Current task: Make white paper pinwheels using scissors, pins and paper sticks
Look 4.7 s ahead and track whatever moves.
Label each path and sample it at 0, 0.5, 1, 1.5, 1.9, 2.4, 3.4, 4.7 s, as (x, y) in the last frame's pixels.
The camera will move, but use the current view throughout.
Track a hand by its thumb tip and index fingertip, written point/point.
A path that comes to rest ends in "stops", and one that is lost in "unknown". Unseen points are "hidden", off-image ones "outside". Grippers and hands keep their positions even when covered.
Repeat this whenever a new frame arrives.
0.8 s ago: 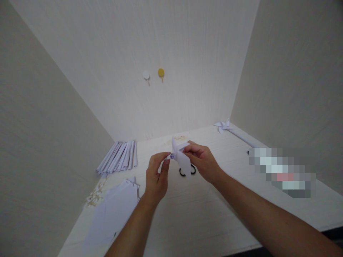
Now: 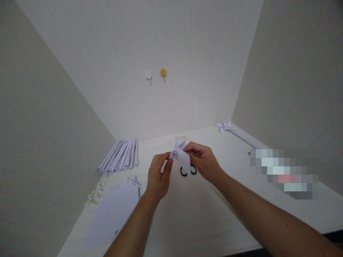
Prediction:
white paper pinwheel on a stick: (180, 155) (155, 147) (155, 146) (154, 147) (157, 147) (201, 131) hidden (224, 140)
left hand: (170, 160)/(174, 155) (157, 152)/(161, 153) (162, 155)/(164, 152) (164, 156)/(166, 156) (168, 158)/(170, 155) (180, 168)/(179, 164) (179, 168)/(178, 162) (116, 235)/(118, 230)
right hand: (180, 153)/(182, 154) (171, 170)/(174, 168) (171, 173)/(178, 178) (171, 174)/(175, 177) (178, 174)/(182, 177) (210, 155)/(213, 152) unknown

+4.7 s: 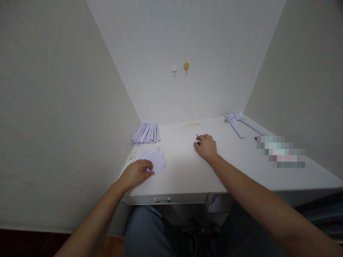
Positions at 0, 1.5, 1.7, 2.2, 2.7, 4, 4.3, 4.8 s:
white square paper sheet: (152, 160) (153, 141) (162, 117) (185, 89) (184, 100) (186, 101) stops
left hand: (153, 172)/(153, 170) (146, 146)/(146, 145) (150, 126)/(151, 125) (164, 100)/(165, 91) (173, 91)/(168, 83) (180, 95)/(181, 96) (177, 91)/(181, 95) (177, 93)/(178, 94)
right hand: (195, 142)/(198, 139) (190, 139)/(190, 136) (181, 123)/(182, 109) (201, 90)/(199, 82) (199, 96)/(196, 96) (192, 93)/(194, 94) stops

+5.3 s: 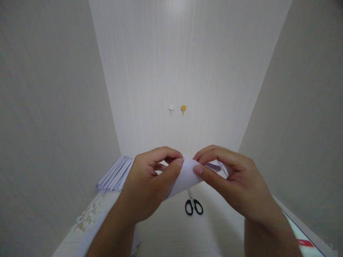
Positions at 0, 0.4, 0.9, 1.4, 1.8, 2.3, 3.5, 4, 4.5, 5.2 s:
white square paper sheet: (186, 176) (186, 179) (189, 176) (194, 159) (198, 158) (200, 156) (195, 159) (195, 160) (195, 162) (195, 166)
left hand: (183, 161)/(184, 165) (185, 160)/(187, 167) (184, 163)/(187, 166) (188, 163)/(182, 155) (188, 158)/(179, 155) (189, 158)/(182, 154) (180, 150)/(179, 149) (178, 150)/(178, 148) stops
right hand: (194, 167)/(196, 171) (194, 168)/(196, 173) (193, 167)/(196, 166) (207, 152)/(208, 152) (213, 149)/(213, 148) (214, 149)/(213, 147) (205, 156)/(206, 155) (206, 156)/(206, 157) (206, 158)/(205, 162) (205, 158)/(206, 165)

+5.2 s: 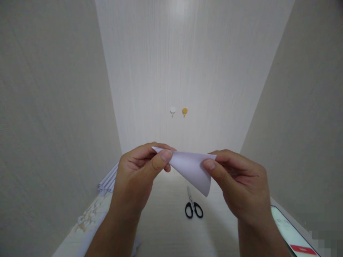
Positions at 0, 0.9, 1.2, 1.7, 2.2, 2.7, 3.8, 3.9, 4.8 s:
white square paper sheet: (191, 168) (190, 165) (191, 165) (189, 168) (188, 168) (187, 169) (181, 170) (180, 171) (194, 144)
left hand: (172, 151)/(175, 152) (171, 149)/(176, 153) (171, 148)/(177, 158) (166, 148)/(170, 159) (165, 146)/(168, 161) (163, 147)/(167, 160) (177, 149)/(176, 171) (177, 149)/(174, 172) (187, 162)/(183, 184)
right hand: (202, 160)/(202, 167) (202, 159)/(201, 163) (202, 158)/(202, 163) (199, 161)/(200, 167) (198, 160)/(198, 167) (198, 161)/(199, 171) (193, 164)/(196, 178) (193, 166)/(195, 181) (205, 147)/(204, 161)

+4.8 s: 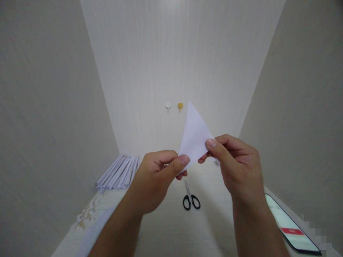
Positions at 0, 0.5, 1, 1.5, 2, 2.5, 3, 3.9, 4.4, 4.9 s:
white square paper sheet: (194, 138) (188, 149) (183, 161) (187, 148) (192, 138) (179, 158) (184, 154) (188, 152) (193, 153) (193, 151)
left hand: (189, 156)/(185, 178) (186, 154)/(189, 166) (178, 151)/(178, 161) (184, 159)/(182, 177) (179, 157)/(176, 177) (175, 147)/(176, 160) (177, 147)/(178, 162) (168, 142)/(171, 152) (172, 143)/(174, 149) (182, 151)/(178, 159)
right hand: (206, 140)/(205, 153) (200, 148)/(200, 161) (196, 159)/(198, 171) (200, 147)/(199, 160) (205, 140)/(204, 152) (192, 155)/(194, 166) (185, 161)/(183, 162) (183, 162)/(183, 165) (183, 162)/(187, 169) (183, 161)/(186, 169)

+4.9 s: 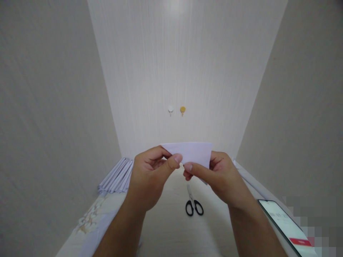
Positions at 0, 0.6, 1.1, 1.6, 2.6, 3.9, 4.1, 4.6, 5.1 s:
white square paper sheet: (193, 156) (185, 146) (178, 141) (172, 141) (119, 234) hidden hidden hidden hidden
black-handled scissors: (193, 203) (193, 203) (193, 203) (193, 203) (193, 203) (195, 223) (194, 250) outside (234, 255)
left hand: (182, 156)/(179, 164) (173, 149)/(170, 157) (166, 146)/(166, 152) (178, 153)/(177, 161) (134, 241)/outside unknown
right hand: (184, 166)/(186, 174) (185, 163)/(186, 169) (188, 162)/(188, 168) (187, 161)/(188, 166) (174, 215)/(178, 226) (192, 250)/(196, 251) outside unknown

